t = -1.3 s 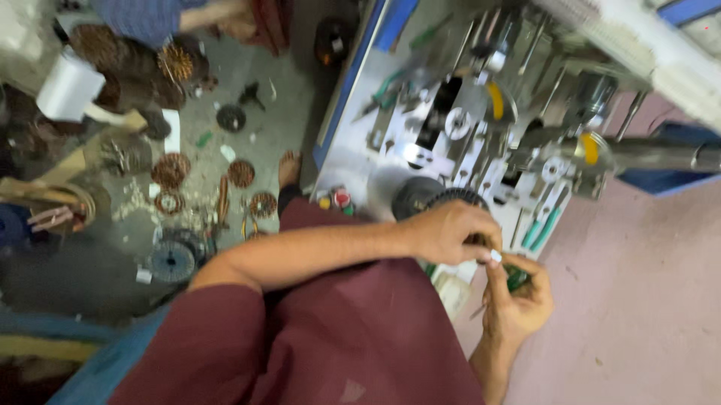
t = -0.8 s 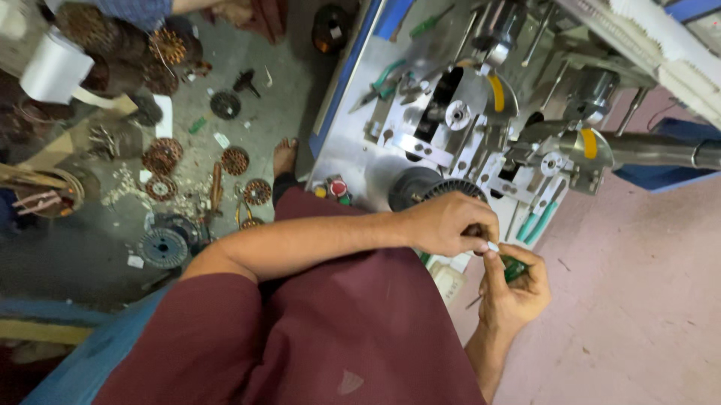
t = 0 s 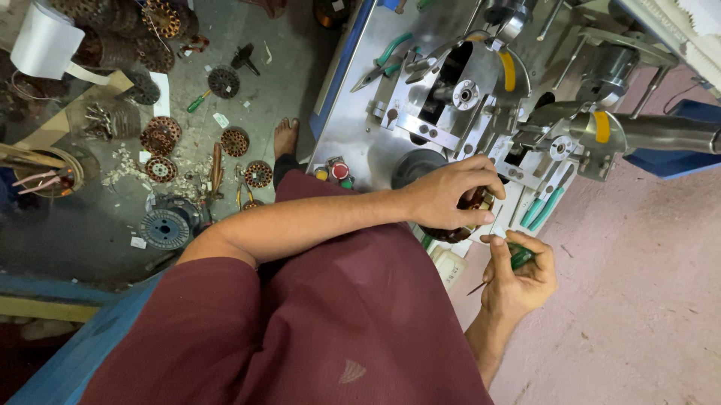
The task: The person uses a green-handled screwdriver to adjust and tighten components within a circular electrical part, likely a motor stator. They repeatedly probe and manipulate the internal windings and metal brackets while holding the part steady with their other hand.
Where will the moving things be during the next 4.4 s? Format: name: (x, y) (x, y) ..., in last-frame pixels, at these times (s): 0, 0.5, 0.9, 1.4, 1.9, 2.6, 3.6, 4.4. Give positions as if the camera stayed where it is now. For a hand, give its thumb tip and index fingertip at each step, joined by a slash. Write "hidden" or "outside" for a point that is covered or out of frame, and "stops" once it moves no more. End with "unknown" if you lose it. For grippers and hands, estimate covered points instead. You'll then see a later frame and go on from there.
green-handled screwdriver: (514, 260) (516, 260) (516, 263) (514, 262) (513, 261) (515, 262) (501, 250) (501, 240)
small white insulation paper piece: (498, 233) (503, 233) (501, 236) (498, 233) (497, 234) (500, 234) (489, 221) (491, 219)
left hand: (489, 220)/(499, 198) (484, 209)/(496, 186) (478, 225)/(503, 201) (466, 220)/(501, 203) (471, 223)/(502, 202) (471, 220)/(501, 207) (483, 215)/(499, 208) (476, 219)/(498, 212)
right hand: (496, 238)/(512, 237) (498, 238)/(515, 238) (498, 241)/(515, 239) (495, 238)/(511, 235) (495, 238)/(510, 235) (497, 240)/(512, 240) (490, 227)/(501, 226) (487, 228)/(494, 228)

